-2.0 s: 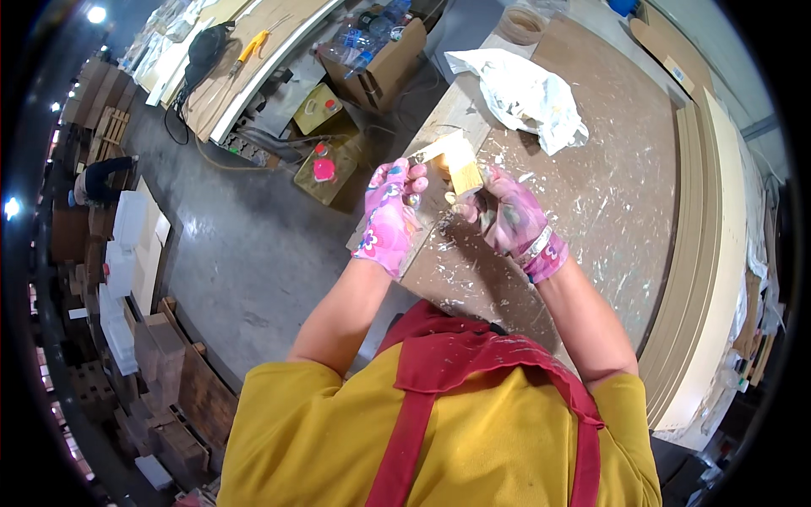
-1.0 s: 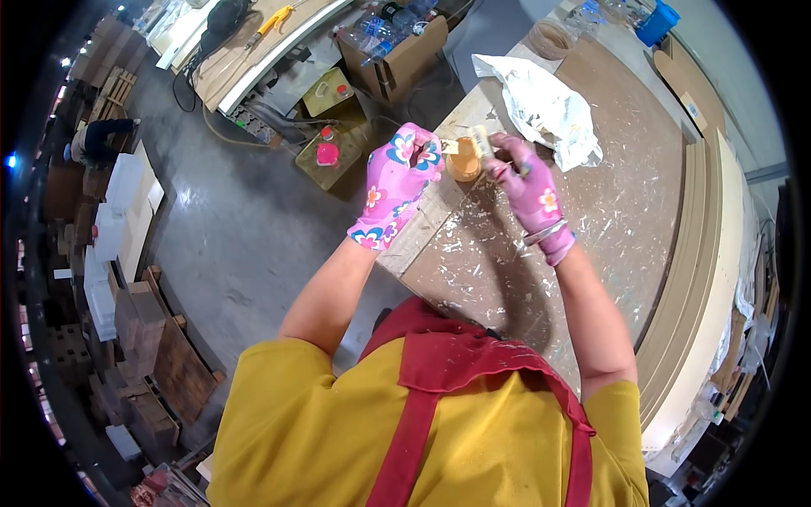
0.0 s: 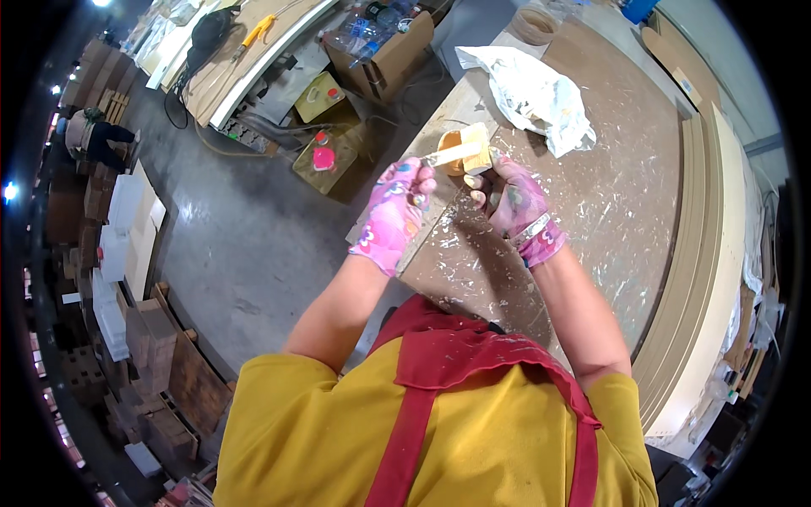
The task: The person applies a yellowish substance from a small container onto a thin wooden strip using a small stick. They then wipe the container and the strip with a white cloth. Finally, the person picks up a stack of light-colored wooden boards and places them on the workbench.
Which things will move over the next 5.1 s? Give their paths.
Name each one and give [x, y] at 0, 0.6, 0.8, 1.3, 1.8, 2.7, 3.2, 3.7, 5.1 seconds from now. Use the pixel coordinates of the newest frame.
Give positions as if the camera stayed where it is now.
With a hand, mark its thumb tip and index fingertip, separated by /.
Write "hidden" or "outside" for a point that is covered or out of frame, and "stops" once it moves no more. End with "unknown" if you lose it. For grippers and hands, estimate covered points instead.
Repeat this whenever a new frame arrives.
small wooden stick: [454, 153] [441, 145] [449, 151] [437, 138] [443, 140] [452, 146] stops
flat wooden strip (putty scraper): [476, 148] [470, 160] [470, 163] [452, 124] [475, 117] [518, 156] [596, 312] [634, 473] [541, 92]
left hand: [412, 161]/[414, 164] [407, 155]/[408, 158] [413, 160]/[414, 165] [422, 147]/[420, 137] [419, 150]/[423, 136] [427, 142]/[414, 112] [530, 210]/[520, 221] [674, 354]/[676, 352] [429, 193]/[399, 146]
right hand: [496, 155]/[480, 153] [491, 166]/[473, 163] [492, 168]/[476, 166] [462, 146]/[471, 118] [487, 128]/[483, 117] [541, 171]/[520, 159] [607, 330]/[591, 295] [629, 484]/[636, 466] [552, 95]/[542, 91]

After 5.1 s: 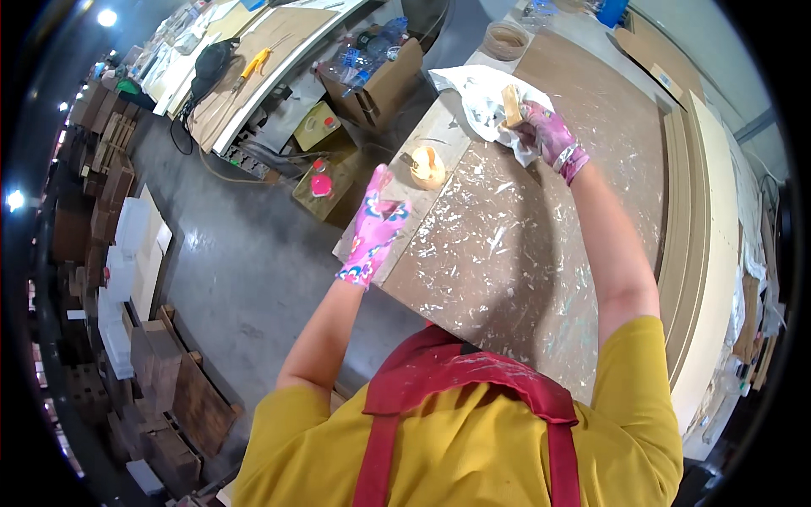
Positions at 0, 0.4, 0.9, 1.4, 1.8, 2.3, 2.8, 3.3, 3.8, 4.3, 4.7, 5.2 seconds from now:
flat wooden strip (putty scraper): [512, 105] [462, 133] [418, 149] [430, 156] stops
stack of light wooden boards: [699, 247] [699, 247] [699, 247] [699, 247] [699, 247] [673, 301] [668, 287] [665, 258] [678, 259] [662, 255] [650, 266] [638, 298]
left hand: [408, 208]/[379, 167] [433, 194]/[411, 152] [433, 199]/[386, 158] [383, 215]/[387, 197] [605, 342]/[601, 323] [650, 339]/[646, 331] [620, 326]/[619, 328] [664, 191]/[660, 209] [699, 183]/[683, 187] [687, 168]/[683, 182] [684, 174]/[683, 189] [647, 269]/[636, 269]
right hand: [522, 106]/[514, 105] [476, 146]/[474, 128] [426, 172]/[434, 143] [506, 265]/[519, 228] [710, 438]/[710, 427] [677, 362]/[664, 352] [666, 370]/[651, 348] [721, 267]/[708, 252] [725, 253]/[712, 240] [716, 221]/[703, 208] [706, 256]/[690, 236] [686, 325]/[680, 301]

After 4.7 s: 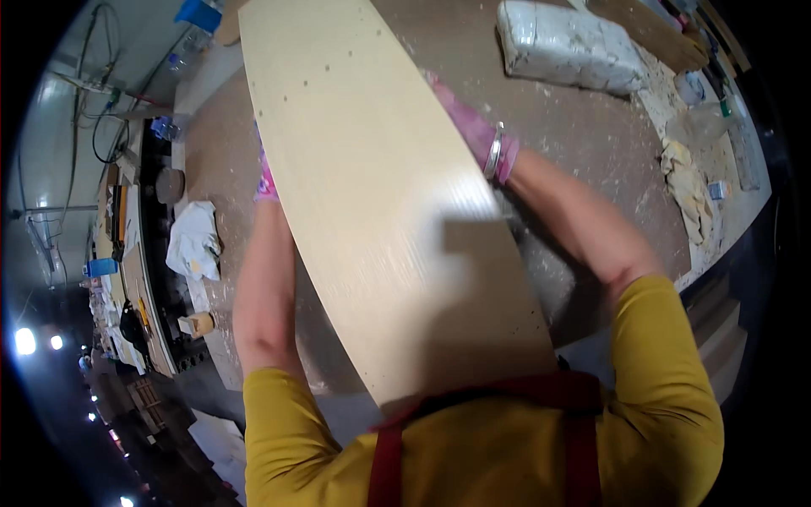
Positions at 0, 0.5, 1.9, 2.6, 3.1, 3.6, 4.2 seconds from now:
stack of light wooden boards: [374, 184] [402, 221] [461, 261] [462, 257] [463, 251] [458, 249] [454, 247]
left hand: [258, 107]/[303, 92] [325, 227]/[354, 212] [449, 384]/[421, 351] [444, 379]/[414, 348] [448, 379]/[398, 344] [443, 375]/[404, 341] [440, 370]/[395, 336]
right hand: [421, 77]/[396, 85] [484, 181]/[468, 153] [532, 363]/[540, 315] [530, 350]/[535, 307] [529, 353]/[536, 310] [522, 353]/[534, 304] [518, 340]/[535, 286]

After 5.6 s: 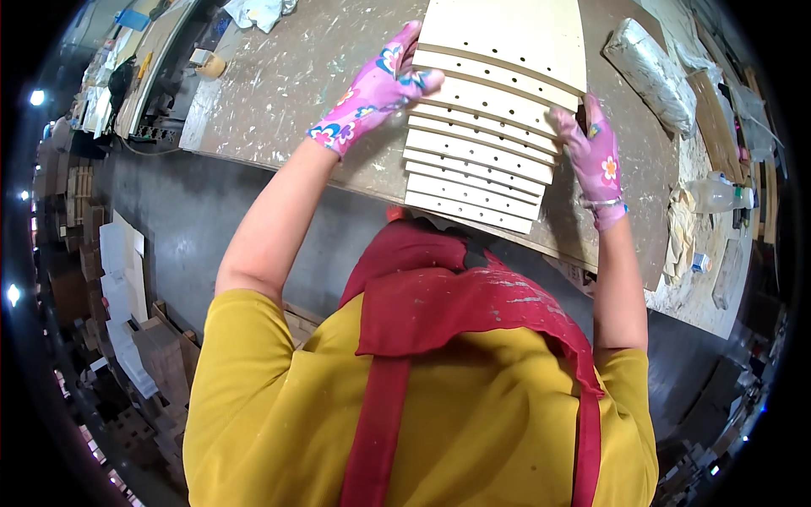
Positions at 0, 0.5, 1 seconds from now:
left hand: [440, 85]/[411, 27] [435, 150]/[421, 99] [433, 76]/[417, 47]
right hand: [553, 116]/[580, 90] [528, 152]/[555, 127] [549, 120]/[563, 124]

